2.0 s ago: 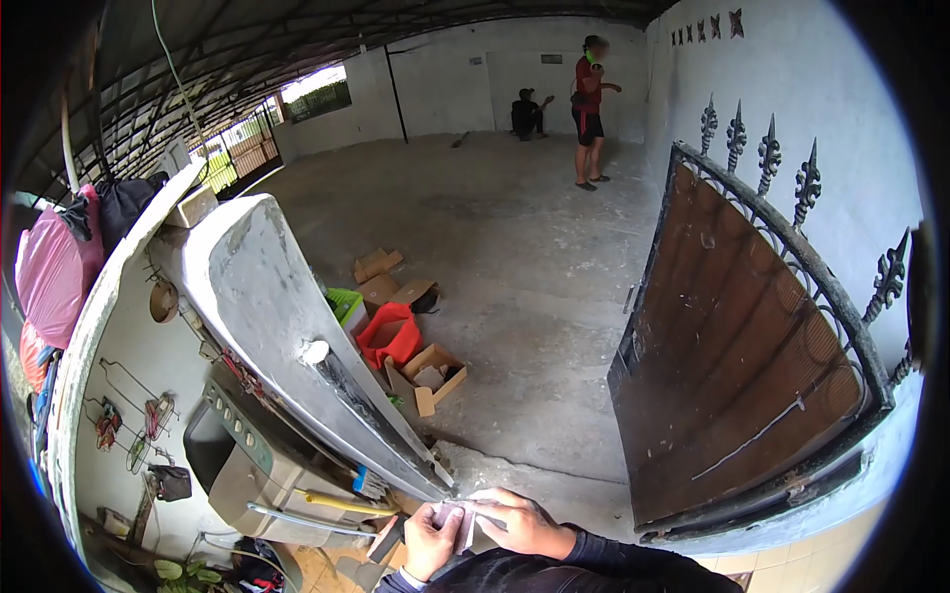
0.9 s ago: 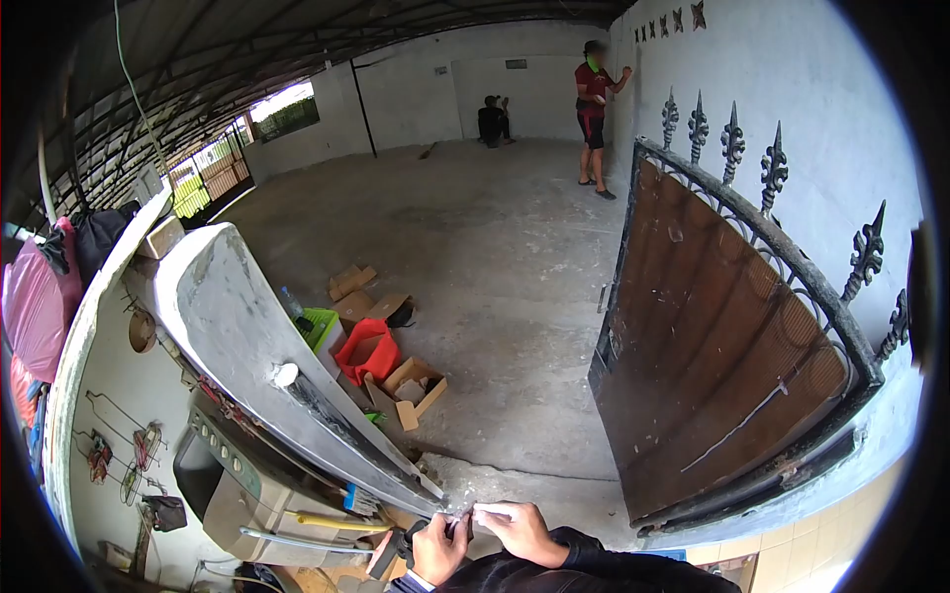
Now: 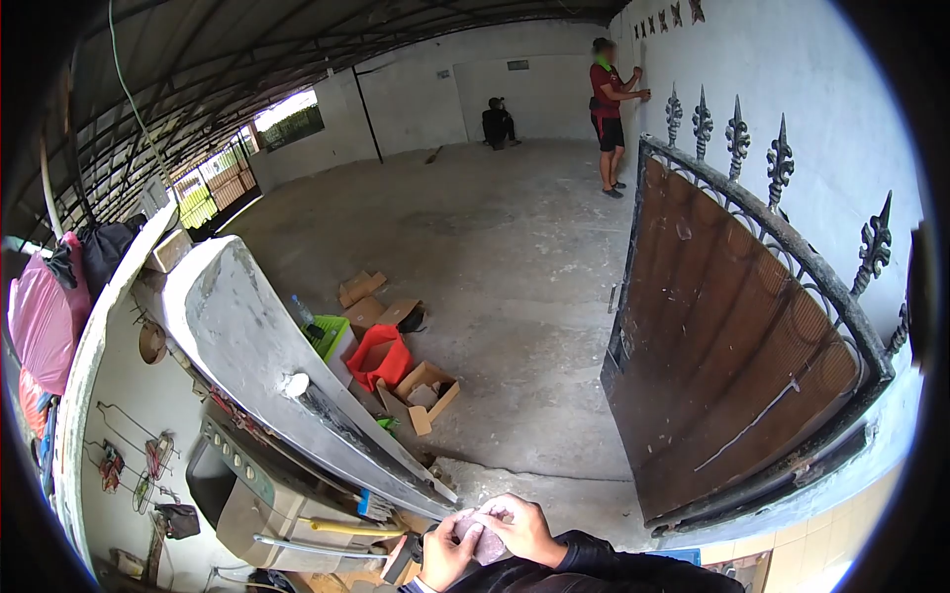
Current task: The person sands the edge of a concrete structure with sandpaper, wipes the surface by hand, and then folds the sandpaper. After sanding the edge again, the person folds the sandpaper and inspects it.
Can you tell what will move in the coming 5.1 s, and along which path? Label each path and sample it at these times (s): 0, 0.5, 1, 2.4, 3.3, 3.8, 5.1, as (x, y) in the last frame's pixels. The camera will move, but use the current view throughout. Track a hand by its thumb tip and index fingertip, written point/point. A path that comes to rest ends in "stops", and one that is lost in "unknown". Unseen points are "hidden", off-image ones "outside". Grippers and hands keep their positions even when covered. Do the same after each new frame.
pinkish-purple sandpaper piece: (482, 540) (486, 539) (489, 537) (487, 538) (468, 516) (463, 521) (484, 528)
left hand: (475, 528)/(470, 514) (476, 523)/(475, 525) (475, 520)/(476, 525) (483, 527)/(485, 524) (449, 515)/(447, 519) (440, 513)/(444, 520) (474, 505)/(479, 517)
right hand: (482, 518)/(486, 509) (489, 519)/(488, 511) (485, 513)/(488, 505) (478, 548)/(487, 553) (488, 514)/(482, 499) (481, 527)/(481, 515) (493, 542)/(501, 532)

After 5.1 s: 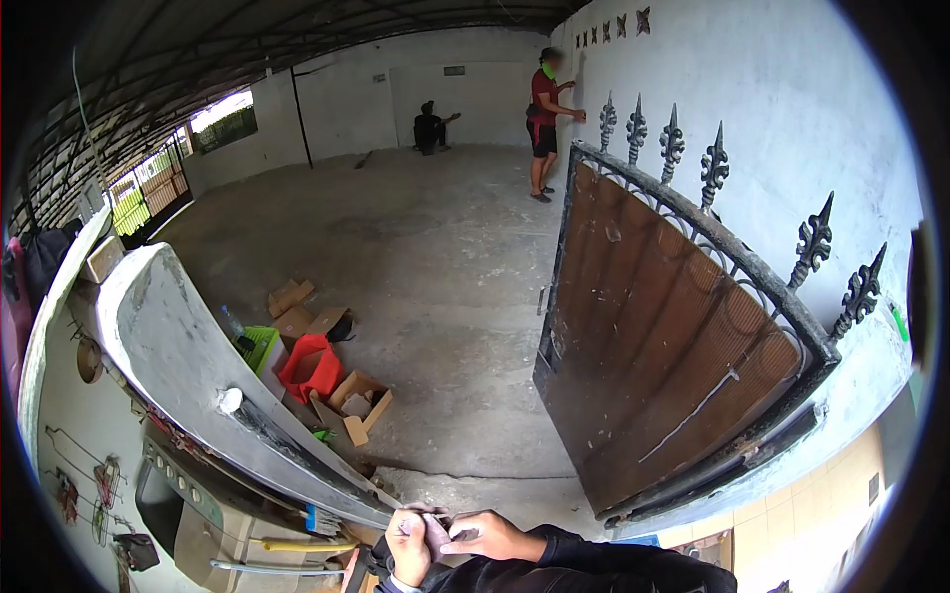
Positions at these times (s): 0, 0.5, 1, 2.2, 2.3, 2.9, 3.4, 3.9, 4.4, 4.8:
pinkish-purple sandpaper piece: (435, 535) (444, 532) (443, 531) (438, 523) (441, 523) (446, 537) (454, 550) (454, 559) (452, 563) (457, 567)
left hand: (422, 513)/(428, 525) (417, 507)/(424, 517) (417, 507)/(427, 516) (418, 509)/(423, 509) (424, 512)/(425, 509) (422, 526)/(418, 518) (434, 551)/(425, 544) (431, 562)/(425, 561) (433, 566)/(426, 565) (441, 568)/(427, 573)
right hand: (447, 548)/(453, 538) (460, 552)/(461, 538) (456, 550)/(464, 538) (440, 533)/(457, 536) (446, 527)/(461, 528) (455, 544)/(464, 538) (465, 554)/(477, 550) (462, 556)/(473, 549) (458, 559)/(471, 551) (461, 565)/(477, 557)

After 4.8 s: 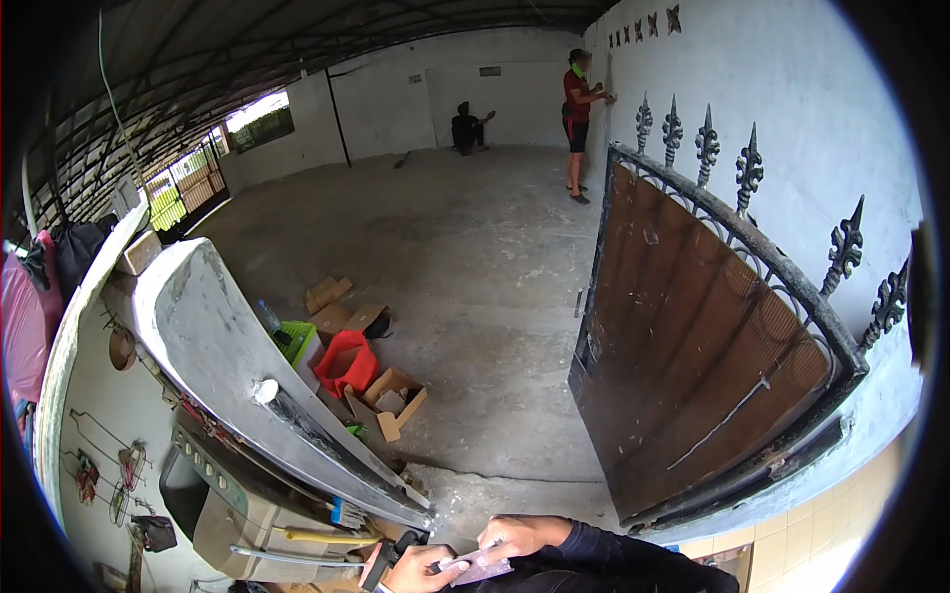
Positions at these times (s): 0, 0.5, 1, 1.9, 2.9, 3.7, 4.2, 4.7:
pinkish-purple sandpaper piece: (478, 565) (478, 560) (476, 565) (465, 550) (459, 540) (455, 551) (462, 560) (459, 552)
left hand: (462, 564)/(448, 568) (459, 562)/(449, 564) (464, 567)/(439, 569) (442, 546)/(429, 549) (425, 522)/(431, 529) (427, 529)/(431, 536) (440, 542)/(436, 544) (430, 534)/(427, 541)
right hand: (482, 563)/(499, 556) (484, 557)/(501, 551) (483, 561)/(497, 554) (471, 549)/(481, 543) (469, 545)/(458, 529) (473, 555)/(464, 538) (476, 566)/(477, 553) (465, 552)/(475, 546)

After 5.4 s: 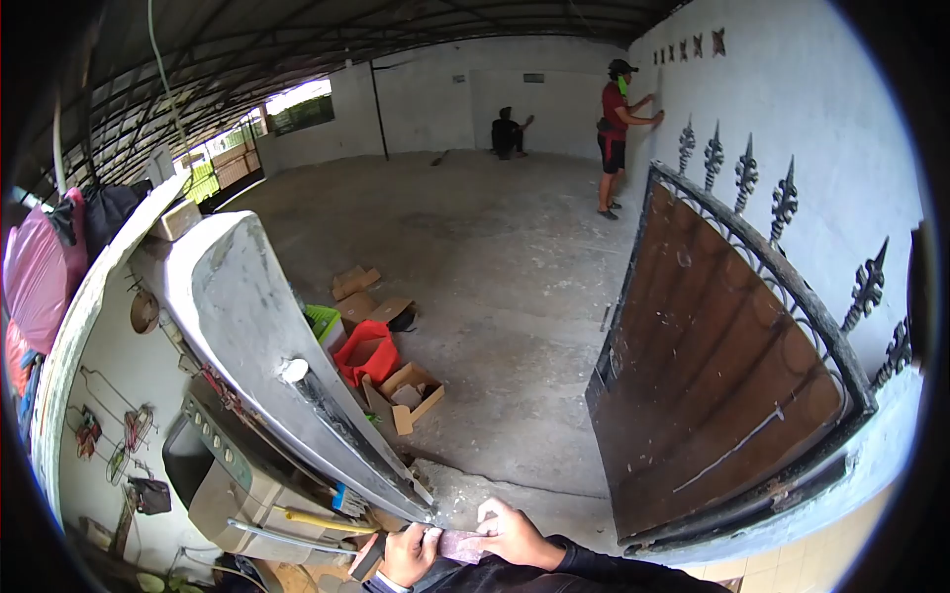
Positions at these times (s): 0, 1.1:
pinkish-purple sandpaper piece: (459, 546) (356, 505)
left hand: (434, 529)/(429, 535) (340, 495)/(335, 491)
right hand: (468, 533)/(482, 533) (356, 510)/(349, 491)

